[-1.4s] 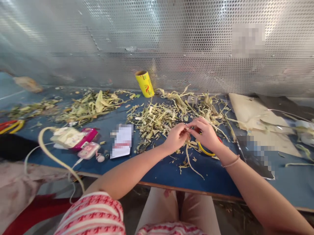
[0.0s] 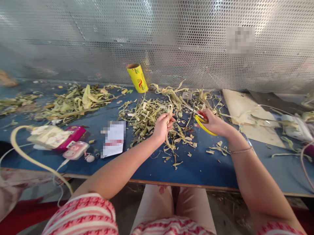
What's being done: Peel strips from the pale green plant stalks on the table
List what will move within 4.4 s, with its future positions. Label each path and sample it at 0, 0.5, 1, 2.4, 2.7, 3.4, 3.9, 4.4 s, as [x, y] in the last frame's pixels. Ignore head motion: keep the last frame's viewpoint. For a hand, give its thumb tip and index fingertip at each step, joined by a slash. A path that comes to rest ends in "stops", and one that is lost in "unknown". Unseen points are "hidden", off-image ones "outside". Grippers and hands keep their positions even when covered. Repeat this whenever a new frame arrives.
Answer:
scissors with red and yellow handles: [199, 117] [193, 126] [190, 127] [206, 123] stops
long pale green plant stalk: [168, 129] [168, 126] [171, 126] [173, 136] [178, 139] [183, 137] [179, 138] [178, 137]
left hand: [171, 116]/[174, 116] [169, 115]/[167, 116] [174, 120]/[171, 118] [183, 125]/[181, 122] [185, 125]/[181, 123] [183, 123]/[179, 122] [182, 123]/[180, 122] [179, 120]/[177, 121]
right hand: [196, 124]/[199, 115] [191, 134]/[191, 125] [187, 132]/[189, 126] [180, 124]/[181, 127] [184, 124]/[182, 126] [184, 122]/[182, 124] [184, 121]/[183, 125] [186, 121]/[185, 124]

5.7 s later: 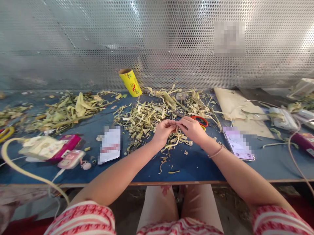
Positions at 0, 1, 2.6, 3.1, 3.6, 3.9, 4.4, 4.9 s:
pale green plant stalk: hidden hidden [136, 107] [130, 100] [157, 97] [183, 110] [188, 115] [188, 117]
left hand: [178, 125]/[175, 124] [177, 124]/[176, 123] [135, 111]/[133, 110] [118, 100]/[121, 99] [149, 93]/[147, 92] [179, 108]/[179, 107] [188, 116]/[183, 122] [190, 118]/[182, 122]
right hand: [178, 124]/[176, 126] [179, 124]/[177, 128] [196, 110]/[193, 110] [193, 113]/[188, 113] [183, 122]/[181, 109] [188, 111]/[184, 112] [187, 114]/[189, 118] [189, 109]/[190, 117]

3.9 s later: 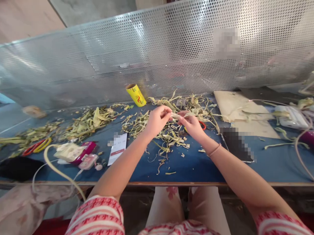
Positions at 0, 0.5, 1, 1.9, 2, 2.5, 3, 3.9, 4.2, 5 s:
scissors with red and yellow handles: [199, 125] [199, 125] [199, 125] [184, 126] [180, 130] [177, 130] [183, 126] [188, 125] stops
pale green plant stalk: [175, 116] [181, 120] [179, 122] [153, 110] [155, 110] [166, 119] [165, 124] [170, 128] stops
left hand: [171, 114]/[170, 113] [180, 121]/[176, 126] [181, 122]/[175, 126] [154, 117]/[153, 119] [155, 118]/[154, 119] [164, 122]/[163, 125] [165, 123]/[164, 125] [171, 129]/[169, 128] stops
right hand: [178, 116]/[177, 117] [180, 119]/[182, 122] [179, 114]/[183, 121] [179, 129]/[186, 125] [174, 133]/[182, 129] [171, 132]/[181, 133] [175, 125]/[186, 130] [172, 133]/[173, 133] [171, 131]/[172, 129] [173, 129]/[171, 130]

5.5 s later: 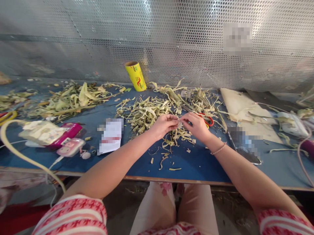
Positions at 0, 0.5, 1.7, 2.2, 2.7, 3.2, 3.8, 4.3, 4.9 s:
scissors with red and yellow handles: [205, 120] [196, 117] [190, 122] [188, 123] [190, 123] [189, 123] [190, 123] [191, 123] [196, 114]
pale green plant stalk: [179, 120] [176, 114] [168, 108] [172, 110] stops
left hand: [179, 122]/[177, 119] [175, 116]/[173, 116] [168, 109]/[167, 109] [172, 111]/[171, 113] stops
right hand: [183, 120]/[179, 122] [199, 123]/[201, 117] [184, 124]/[190, 122] [181, 125]/[192, 126] [183, 124]/[196, 126] [182, 126]/[192, 124] [183, 127]/[191, 126] [183, 126]/[194, 126] [187, 115]/[196, 120]

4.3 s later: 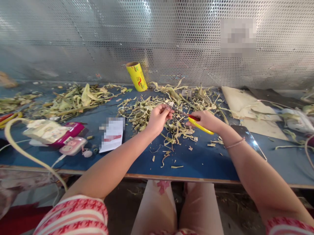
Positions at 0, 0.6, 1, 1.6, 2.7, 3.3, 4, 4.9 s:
scissors with red and yellow handles: [192, 119] [197, 111] [202, 118] [212, 119] stops
pale green plant stalk: [170, 108] [171, 108] [172, 109] [180, 116] [180, 117] stops
left hand: [170, 107]/[170, 109] [172, 108]/[171, 109] [173, 108]/[171, 108] [182, 117]/[179, 117] [181, 119]/[179, 119] [181, 116]/[178, 118] [183, 119]/[179, 117] [179, 119]/[176, 117]
right hand: [185, 123]/[196, 123] [189, 112]/[198, 118] [203, 114]/[208, 112] [182, 116]/[181, 117] [179, 116]/[180, 119] [180, 119]/[180, 119] [181, 117]/[181, 120] [183, 119]/[179, 121]

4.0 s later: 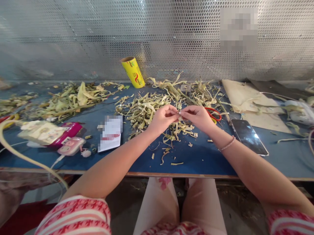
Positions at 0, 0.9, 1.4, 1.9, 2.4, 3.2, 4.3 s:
left hand: [182, 115]/[178, 113] [178, 116]/[175, 113] [178, 117]/[174, 115] [179, 119]/[176, 117] [179, 116]/[177, 116] [179, 117]/[177, 114] [176, 117]/[171, 113]
right hand: [180, 113]/[180, 116] [182, 115]/[178, 117] [184, 118]/[177, 120] [180, 117]/[180, 117] [182, 117]/[181, 119] [180, 115]/[180, 115] [185, 116]/[179, 119]

